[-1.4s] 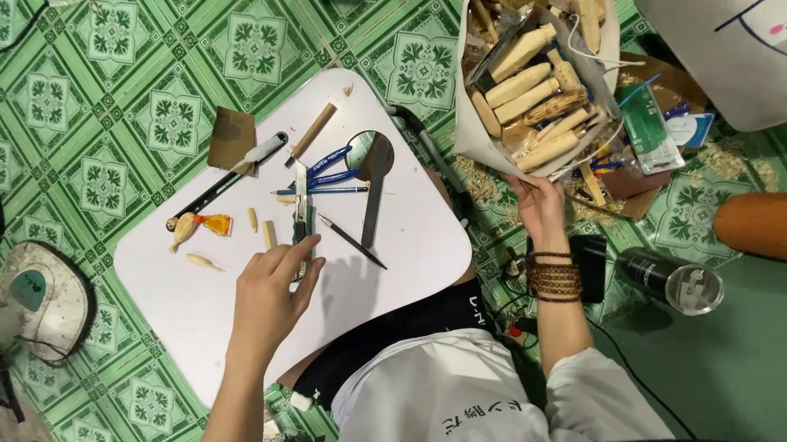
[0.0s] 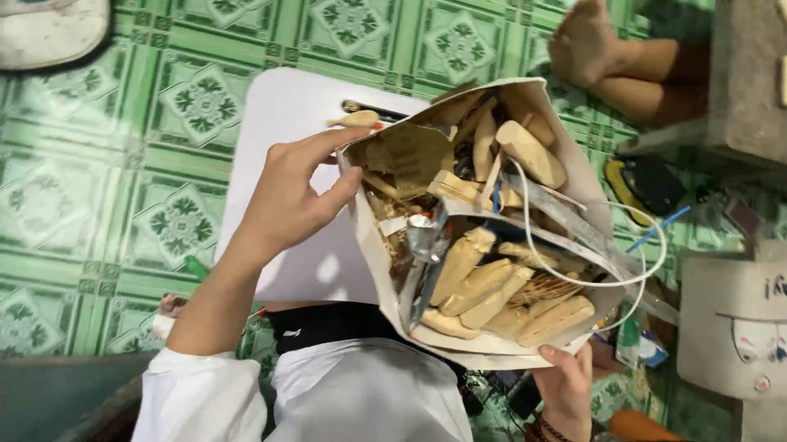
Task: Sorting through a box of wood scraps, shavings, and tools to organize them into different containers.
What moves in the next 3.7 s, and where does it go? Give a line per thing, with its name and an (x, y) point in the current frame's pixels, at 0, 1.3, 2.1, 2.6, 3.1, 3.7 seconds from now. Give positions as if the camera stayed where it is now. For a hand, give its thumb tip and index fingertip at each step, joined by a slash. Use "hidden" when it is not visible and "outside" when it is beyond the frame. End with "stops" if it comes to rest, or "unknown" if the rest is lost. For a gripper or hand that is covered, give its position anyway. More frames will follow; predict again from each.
large white cardboard box of wood scraps: (477, 221) (290, 209) (306, 211) stops
small tray of carved wood blocks: (510, 285) (309, 231) (342, 243) (336, 230) (311, 242) (344, 277)
flat grey metal file: (566, 219) (350, 162) (370, 162) stops
olive printed sandpaper sheet: (412, 157) (231, 181) (234, 175) (234, 175) hidden hidden
left hand: (356, 169)/(374, 129) (182, 211)/(160, 183) (263, 260)/(255, 239) (249, 224)/(223, 205) (227, 216)/(136, 173) (265, 242)/(243, 183)
right hand: (544, 344)/(554, 306) (377, 220)/(384, 201) (422, 224)/(426, 216) (412, 242)/(412, 215) (403, 264)/(391, 236) (441, 303)/(462, 259)

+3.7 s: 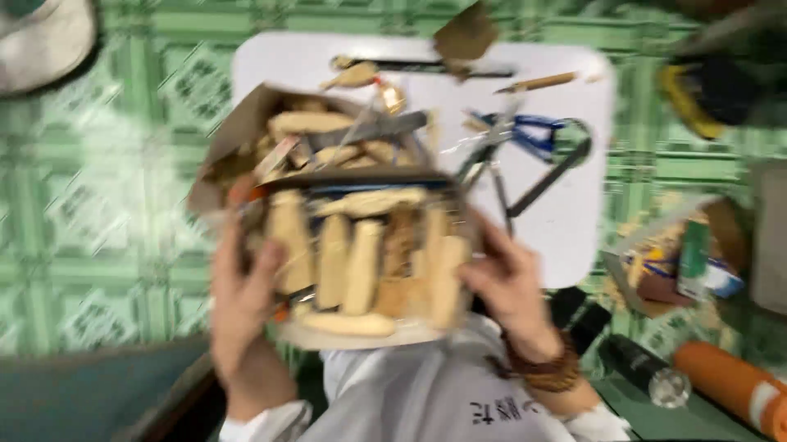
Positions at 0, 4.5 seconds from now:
small tray of carved wood blocks: (363, 260) (509, 213)
left hand: (274, 239)/(242, 181) (282, 244)/(268, 218)
right hand: (469, 272)/(488, 222) (370, 232)/(369, 205)

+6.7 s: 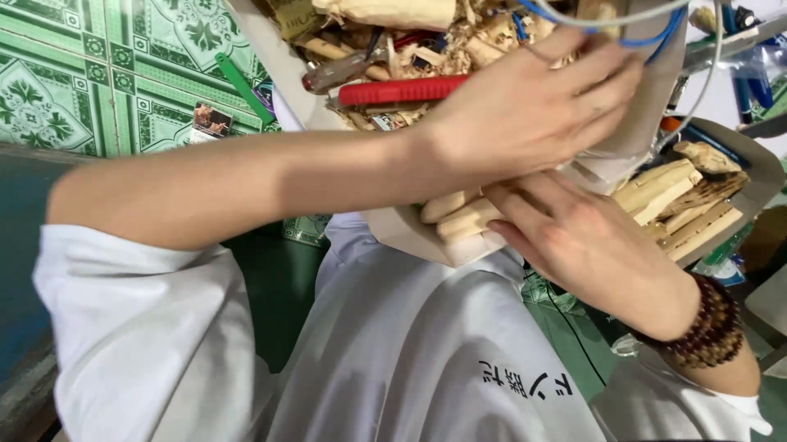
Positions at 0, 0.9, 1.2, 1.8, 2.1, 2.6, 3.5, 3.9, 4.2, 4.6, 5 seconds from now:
large white cardboard box of wood scraps: (473, 86) (531, 74) (463, 82) (459, 74) (450, 100) stops
thin flat wood piece: hidden hidden hidden hidden hidden hidden hidden hidden (435, 206) (560, 238) (581, 230)
left hand: (546, 109)/(629, 93) (437, 164)/(431, 130) (468, 141)/(482, 98) (464, 159)/(472, 130) (437, 197)/(442, 185) (407, 163)/(389, 195) (460, 139)/(453, 128) (487, 144)/(486, 114) (487, 132)/(489, 120) (508, 177)/(536, 154) (532, 233)/(556, 210)
right hand: (501, 227)/(494, 196) (539, 211)/(535, 186) (548, 161)/(521, 151) (500, 217)/(516, 166) (576, 115)/(571, 115) (555, 146)/(559, 185) (464, 211)/(484, 235) (442, 206)/(466, 207) (433, 225)/(452, 221) (534, 246)/(538, 197) (607, 206)/(618, 185)

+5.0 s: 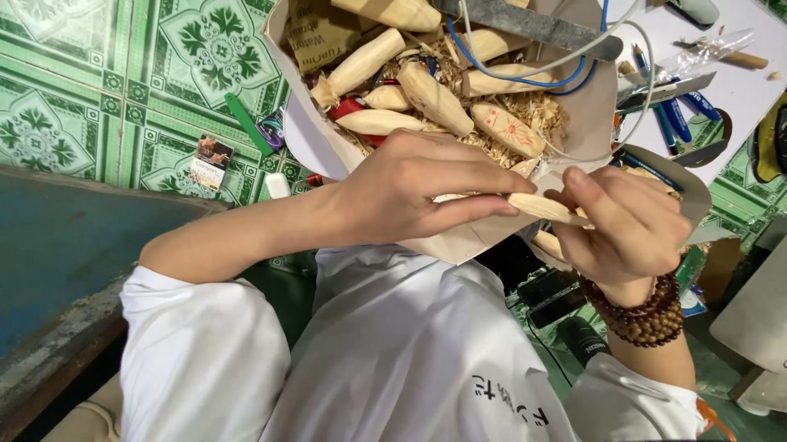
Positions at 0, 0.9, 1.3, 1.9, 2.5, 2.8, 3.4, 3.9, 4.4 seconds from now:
large white cardboard box of wood scraps: (445, 104) (445, 104) (466, 104) (477, 99) (465, 103) (468, 91) (470, 94) (466, 97) (460, 84)
thin flat wood piece: (547, 209) (518, 180) hidden hidden hidden hidden hidden hidden hidden
red utility knife: (350, 113) (350, 113) (385, 145) (395, 153) (426, 174) (440, 183) (465, 200) stops
left hand: (510, 206)/(527, 185) (404, 119)/(412, 114) (321, 93)/(264, 43) (334, 94)/(283, 43) (325, 99)/(281, 48) (329, 99)/(287, 43) (332, 96)/(293, 41) (328, 98)/(297, 36) (318, 88)/(287, 17)
right hand: (566, 198)/(572, 176) (544, 187)/(545, 185) (394, 160)/(375, 96) (411, 171)/(410, 146) (409, 176)/(419, 163) (399, 163)/(406, 175) (368, 118)/(385, 78) (471, 181)/(467, 170) outside/(757, 94)

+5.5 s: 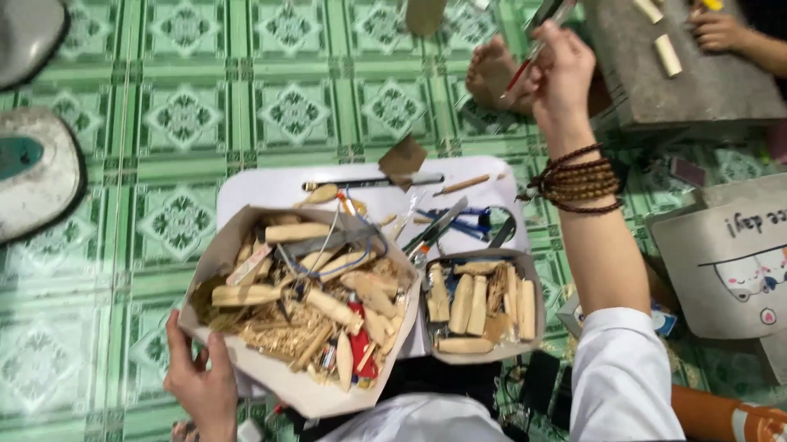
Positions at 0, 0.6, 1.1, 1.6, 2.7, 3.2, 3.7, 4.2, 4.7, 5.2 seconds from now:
large white cardboard box of wood scraps: (301, 304) (293, 308) (293, 303) (296, 305) (308, 305) (308, 304) (310, 303) (302, 298) (303, 287) (307, 300)
red screwdriver with clear handle: (535, 55) (598, 27) (608, 36) (606, 39) (460, 38) (432, 86) hidden hidden hidden hidden
right hand: (542, 31)/(538, 48) (609, 30)/(609, 22) (625, 16)/(613, 34) (593, 29)/(598, 28) (463, 37)/(453, 41) (436, 90)/(436, 85) (450, 57)/(436, 68) unknown

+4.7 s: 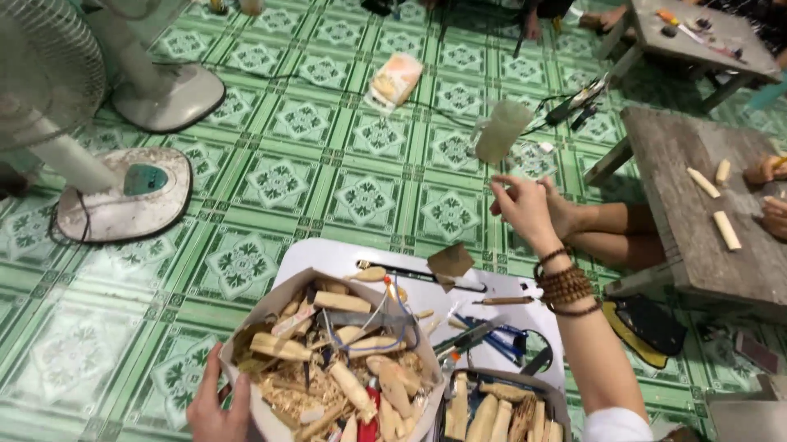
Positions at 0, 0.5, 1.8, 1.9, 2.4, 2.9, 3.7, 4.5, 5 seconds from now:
large white cardboard box of wood scraps: (332, 362) (334, 377) (336, 368) (336, 365) (331, 365) (322, 359) (306, 355) (302, 350) (305, 349)
olive printed sandpaper sheet: (249, 353) (249, 353) (249, 353) (249, 353) (261, 357) (257, 362) (249, 371) (203, 365) (203, 365)
left hand: (242, 376)/(216, 346) (244, 380)/(221, 351) (255, 379)/(231, 351) (254, 380)/(233, 352) (252, 381)/(235, 350) (247, 380)/(233, 349) (245, 383)/(233, 352) stops
right hand: (491, 186)/(490, 181) (474, 271)/(466, 268) (379, 423)/(380, 410) (363, 429)/(355, 411) (341, 368)/(303, 366) (270, 380)/(251, 356) (292, 363)/(293, 321) (329, 348)/(327, 338) (325, 368)/(318, 361)

